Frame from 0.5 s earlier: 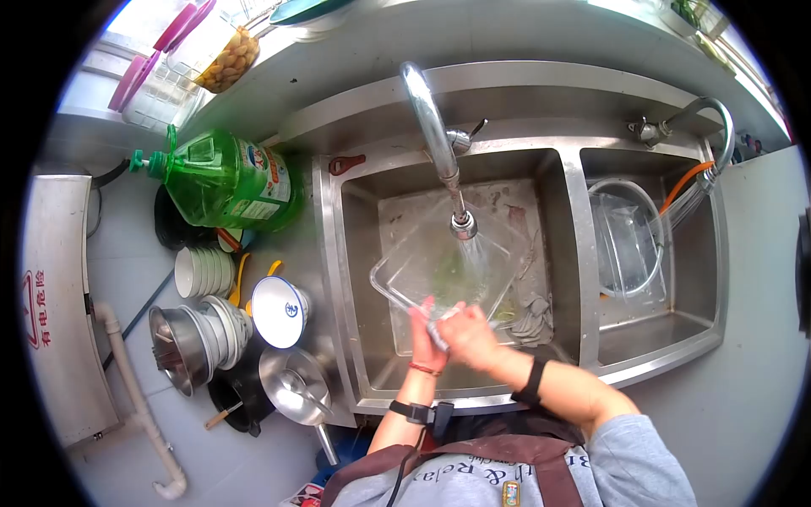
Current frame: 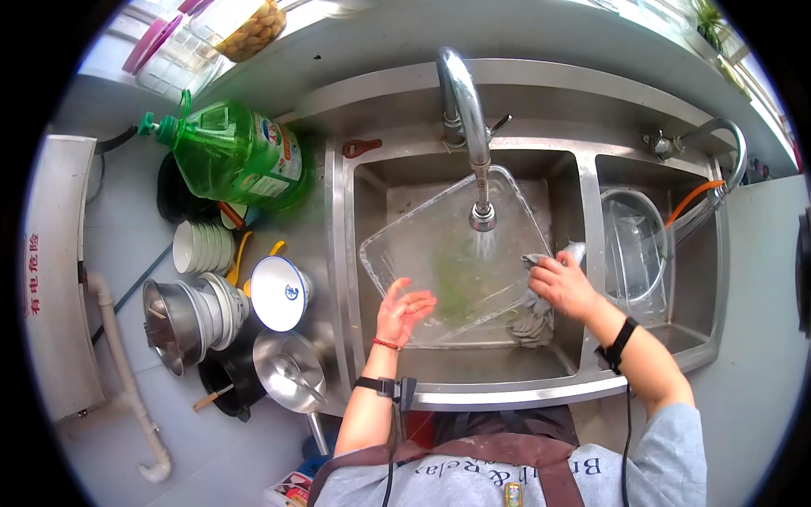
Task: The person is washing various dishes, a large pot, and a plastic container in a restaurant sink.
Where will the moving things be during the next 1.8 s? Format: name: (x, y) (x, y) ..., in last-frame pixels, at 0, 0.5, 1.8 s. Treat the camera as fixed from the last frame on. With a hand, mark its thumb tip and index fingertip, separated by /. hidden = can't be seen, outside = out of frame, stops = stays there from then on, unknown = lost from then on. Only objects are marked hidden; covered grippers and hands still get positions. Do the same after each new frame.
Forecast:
clear plastic container: (456, 257) (474, 239) (497, 263)
grey dishcloth: (555, 264) (516, 269) (575, 307)
left hand: (410, 304)/(409, 281) (444, 300)/(431, 267) (453, 307)/(455, 282)
right hand: (542, 294)/(535, 286) (515, 284)/(514, 270) (594, 279)/(588, 273)

